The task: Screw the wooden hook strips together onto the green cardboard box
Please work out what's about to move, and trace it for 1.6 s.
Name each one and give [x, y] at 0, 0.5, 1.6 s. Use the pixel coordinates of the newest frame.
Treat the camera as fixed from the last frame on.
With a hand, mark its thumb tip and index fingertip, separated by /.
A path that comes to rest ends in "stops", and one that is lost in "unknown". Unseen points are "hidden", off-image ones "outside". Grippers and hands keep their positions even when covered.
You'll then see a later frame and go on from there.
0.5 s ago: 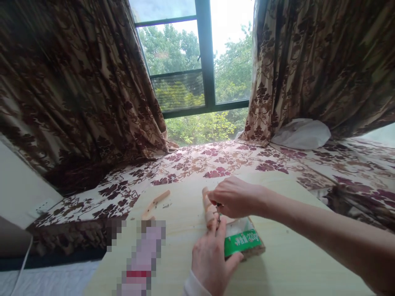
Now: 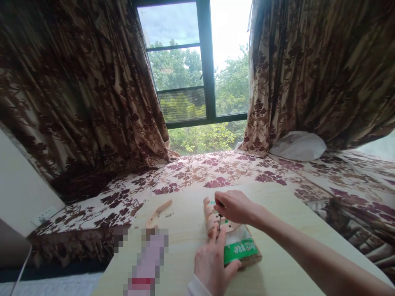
right hand: [219, 206]/[221, 206] [224, 212]/[225, 213] unknown

